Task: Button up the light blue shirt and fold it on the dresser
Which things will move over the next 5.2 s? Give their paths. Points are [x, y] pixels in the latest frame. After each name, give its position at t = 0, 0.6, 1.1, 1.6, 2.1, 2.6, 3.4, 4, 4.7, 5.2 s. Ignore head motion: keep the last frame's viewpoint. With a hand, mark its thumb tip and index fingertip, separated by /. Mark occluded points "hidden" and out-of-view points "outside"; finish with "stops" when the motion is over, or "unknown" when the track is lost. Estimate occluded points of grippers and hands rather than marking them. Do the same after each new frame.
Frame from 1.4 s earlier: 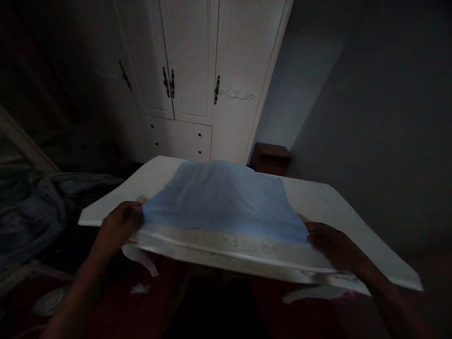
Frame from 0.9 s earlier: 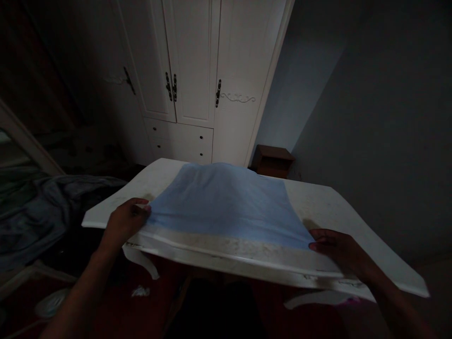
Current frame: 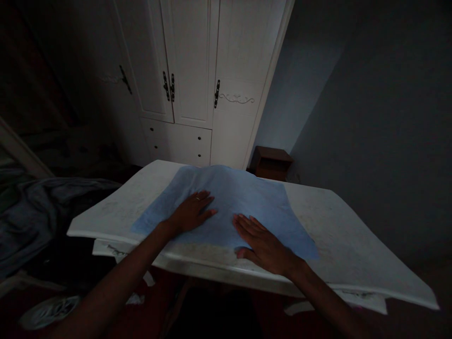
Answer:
light blue shirt: [227, 207] [227, 207] [227, 207] [227, 207] [227, 207] [227, 207] [208, 215] [211, 209] [226, 209] [246, 211]
left hand: [215, 212]/[213, 198] [187, 193]/[185, 188] [225, 185]/[226, 178] [205, 178]/[202, 172] [190, 177]/[189, 171] [132, 179]/[139, 179] [117, 235]/[120, 232] [163, 207]/[150, 202] [203, 220]/[215, 203] [212, 227]/[221, 202]
right hand: [237, 257]/[231, 222] [283, 247]/[272, 221] [222, 184]/[227, 178] [250, 188]/[253, 183] [265, 189]/[269, 183] [251, 187]/[252, 175] [167, 193]/[168, 192] [172, 180]/[173, 184] unknown

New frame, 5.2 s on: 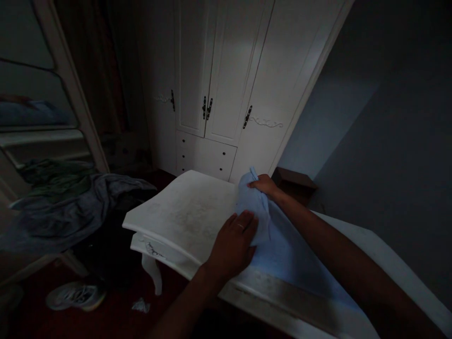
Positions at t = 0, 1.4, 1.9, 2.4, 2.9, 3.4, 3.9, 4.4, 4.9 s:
light blue shirt: [282, 235] [297, 237] [302, 240] [298, 243] [304, 245] [297, 241] [300, 241] [296, 237] [298, 237]
left hand: [249, 245]/[259, 221] [375, 314]/[356, 276] outside/[358, 279] [353, 314]/[350, 289] [286, 262]/[290, 245] [283, 266]/[295, 261] [281, 270]/[288, 248] [289, 272]/[287, 246] [279, 275]/[283, 260]
right hand: [248, 186]/[252, 187] [307, 217]/[307, 218] [287, 206]/[287, 198] [282, 205]/[281, 203] [266, 191]/[271, 185] [271, 190]/[271, 190] [269, 188]/[267, 191] [257, 186]/[264, 190] [263, 185]/[265, 189]

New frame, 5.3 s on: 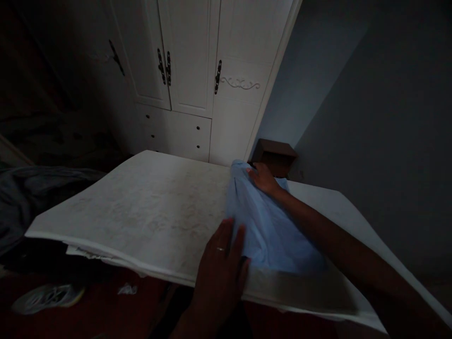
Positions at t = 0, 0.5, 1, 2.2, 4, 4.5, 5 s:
left hand: [243, 256]/[243, 231] [231, 263]/[253, 255] [263, 241]/[260, 219] [225, 250]/[247, 240] [256, 184]/[249, 177] [257, 187]/[249, 176] [255, 197]/[248, 188]
right hand: [247, 169]/[250, 166] [278, 204]/[277, 192] [281, 276]/[272, 236] [304, 283]/[294, 256] [274, 190]/[284, 194] [284, 215]/[287, 200] [313, 266]/[306, 236]

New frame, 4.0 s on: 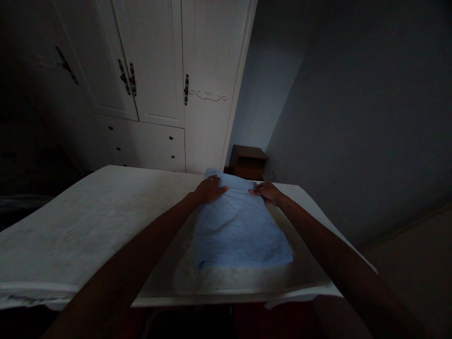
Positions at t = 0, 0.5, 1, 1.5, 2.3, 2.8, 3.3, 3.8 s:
light blue shirt: [239, 221] [239, 222] [240, 222] [238, 234] [240, 229] [244, 221] [243, 222] [241, 224]
left hand: [228, 188]/[222, 183] [230, 191]/[222, 181] [226, 200]/[221, 193] [212, 263]/[210, 239] [205, 257]/[217, 244] [231, 243]/[231, 220] [231, 229]/[226, 211] [230, 237]/[225, 213]
right hand: [245, 192]/[254, 194] [253, 213]/[256, 199] [280, 253]/[274, 228] [242, 232]/[239, 211] [243, 194]/[244, 188] [247, 179]/[249, 178] unknown

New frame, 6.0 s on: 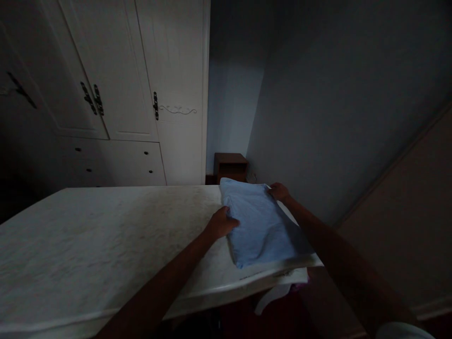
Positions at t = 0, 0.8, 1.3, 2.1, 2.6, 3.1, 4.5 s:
left hand: [239, 224]/[235, 212] [246, 202]/[243, 197] [217, 205]/[215, 210] [108, 310]/[116, 304] [101, 322]/[114, 308] [105, 321]/[115, 306] [114, 315]/[125, 300]
right hand: [265, 186]/[266, 187] [281, 263]/[281, 236] [283, 269]/[283, 243] [186, 293]/[177, 284] [187, 295]/[180, 284] [187, 298]/[178, 288] [188, 302]/[178, 289]

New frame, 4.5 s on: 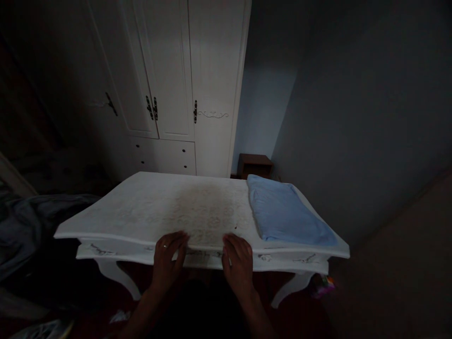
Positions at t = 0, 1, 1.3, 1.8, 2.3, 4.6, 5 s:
light blue shirt: [284, 212] [284, 212] [284, 212] [284, 212] [284, 212] [239, 226] [230, 223]
left hand: [183, 244]/[188, 238] [183, 244]/[188, 237] [184, 243]/[188, 237] [181, 253]/[189, 238] [180, 251]/[189, 239] [171, 258]/[179, 241] [199, 225]/[194, 203]
right hand: [227, 249]/[220, 240] [226, 249]/[221, 238] [226, 250]/[221, 238] [228, 259]/[222, 238] [226, 256]/[221, 238] [173, 257]/[174, 258] [220, 247]/[210, 235]

